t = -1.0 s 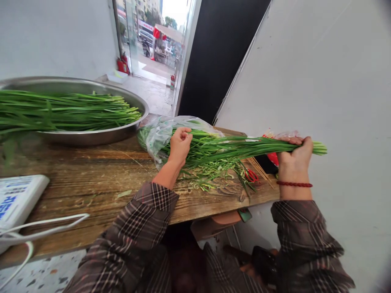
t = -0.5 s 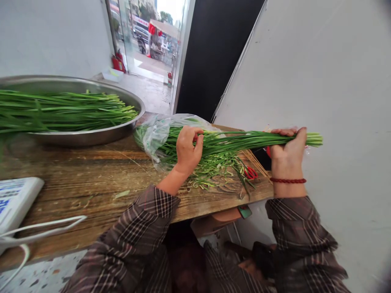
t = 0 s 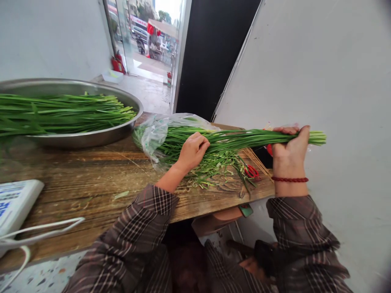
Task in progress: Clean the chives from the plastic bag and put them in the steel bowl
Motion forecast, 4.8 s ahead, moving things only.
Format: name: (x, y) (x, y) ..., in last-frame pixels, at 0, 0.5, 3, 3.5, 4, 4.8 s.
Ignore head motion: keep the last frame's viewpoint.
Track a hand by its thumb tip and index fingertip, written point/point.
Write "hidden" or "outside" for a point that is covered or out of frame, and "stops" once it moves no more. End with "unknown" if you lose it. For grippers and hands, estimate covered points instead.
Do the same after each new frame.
large bunch of chives: (254, 138) (251, 138) (264, 132) (271, 139) (289, 155) (124, 102)
right hand: (305, 125)/(299, 133) (301, 128)/(293, 136) (341, 120)/(323, 126) unknown

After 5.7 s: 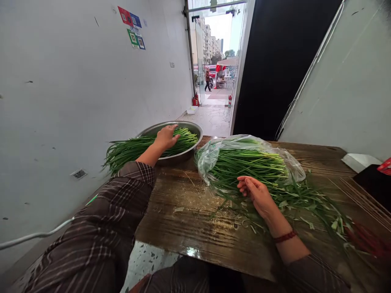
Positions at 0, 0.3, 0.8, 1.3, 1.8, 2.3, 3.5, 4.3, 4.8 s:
small bunch of chives: hidden hidden hidden hidden hidden (251, 183) (248, 181) (250, 179) (247, 175)
left hand: (179, 135)/(178, 126) (233, 162)/(234, 154) (243, 173)/(245, 168) (239, 171)/(240, 167) (240, 172)/(242, 170) (253, 186)/(253, 183) (251, 183)/(250, 185) (250, 183)/(250, 181) (244, 178)/(246, 180)
right hand: (245, 179)/(238, 180) (257, 174)/(254, 173) (300, 167)/(293, 176) (278, 174)/(274, 172) (271, 176)/(268, 178) (265, 186)/(262, 186) (258, 183)/(257, 184) (269, 180)/(269, 178) (278, 172)/(275, 177)

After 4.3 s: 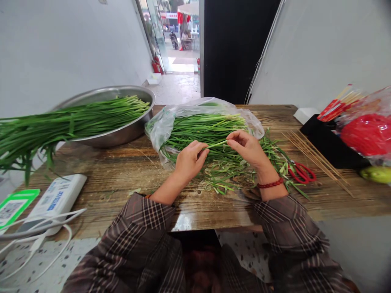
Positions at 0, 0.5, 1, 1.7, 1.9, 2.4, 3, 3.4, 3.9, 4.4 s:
small bunch of chives: (208, 146) (205, 143) (198, 139) (198, 141) (199, 143) (209, 146) (200, 143) (198, 147) (200, 145) (202, 146)
left hand: (208, 151)/(209, 149) (202, 147)/(204, 149) (199, 142)/(203, 140) (197, 142)/(198, 149) (198, 143)/(200, 148) (207, 150)/(206, 156) (203, 146)/(201, 145) (200, 144)/(205, 140) (204, 146)/(200, 156) (204, 147)/(197, 156)
right hand: (226, 144)/(227, 142) (236, 135)/(234, 140) (220, 148)/(219, 149) (234, 142)/(234, 135) (226, 142)/(225, 139) (232, 135)/(228, 138) (229, 148)/(228, 148) (220, 155)/(218, 155) (237, 131)/(231, 137) (223, 144)/(222, 146)

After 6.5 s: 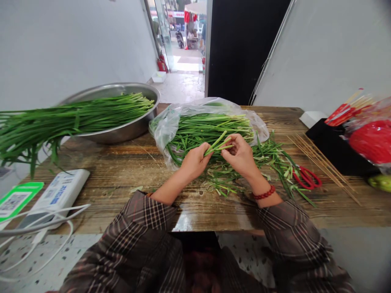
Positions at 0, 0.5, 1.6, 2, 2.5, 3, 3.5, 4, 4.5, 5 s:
small bunch of chives: (210, 150) (213, 150) (211, 151) (206, 147) (211, 150) (184, 139) (208, 149) (205, 144) (208, 150) (206, 147)
left hand: (212, 152)/(206, 158) (213, 153)/(209, 158) (213, 154)/(206, 160) (210, 148)/(204, 156) (213, 152)/(208, 159) (186, 137)/(188, 131) (211, 150)/(215, 151) (207, 147)/(199, 155) (212, 152)/(207, 162) (211, 149)/(207, 160)
right hand: (222, 151)/(226, 144) (226, 152)/(225, 147) (239, 135)/(235, 140) (233, 150)/(231, 147) (245, 132)/(242, 140) (229, 154)/(229, 157) (222, 154)/(221, 156) (245, 136)/(240, 139) (227, 148)/(226, 149) (228, 144)/(227, 137)

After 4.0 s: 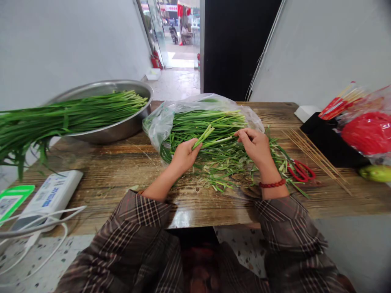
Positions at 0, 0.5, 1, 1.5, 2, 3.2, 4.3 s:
small bunch of chives: (199, 142) (203, 147) (201, 144) (204, 148) stops
left hand: (202, 144)/(194, 152) (207, 149)/(202, 159) (206, 146)/(202, 157) (211, 149)/(207, 160) (210, 149)/(205, 159) (208, 151)/(207, 155) (207, 148)/(203, 155)
right hand: (239, 132)/(235, 135) (222, 144)/(221, 146) (222, 140)/(221, 134) (221, 139)/(220, 143) (212, 149)/(218, 138) (215, 149)/(214, 150) (222, 142)/(220, 141)

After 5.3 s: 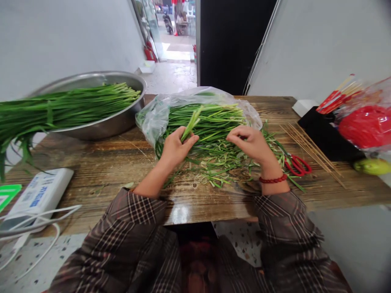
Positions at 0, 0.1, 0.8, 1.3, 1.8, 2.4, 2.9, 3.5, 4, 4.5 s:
small bunch of chives: (186, 132) (181, 129) (185, 129) (184, 129) (171, 126) (198, 140) (202, 142) (200, 139) (192, 133) (145, 135)
left hand: (196, 136)/(190, 140) (187, 131)/(184, 134) (189, 132)/(190, 134) (190, 130)/(192, 135) (177, 123)/(182, 127) (204, 140)/(208, 142) (206, 145)/(203, 153) (203, 142)/(197, 150) (198, 136)/(201, 137) (151, 124)/(157, 121)
right hand: (230, 135)/(231, 143) (227, 140)/(225, 144) (239, 128)/(234, 132) (221, 141)/(221, 142) (231, 129)/(229, 136) (231, 137)/(228, 132) (220, 139)/(219, 134) (239, 122)/(237, 128) (247, 121)/(245, 128) (249, 120)/(246, 118)

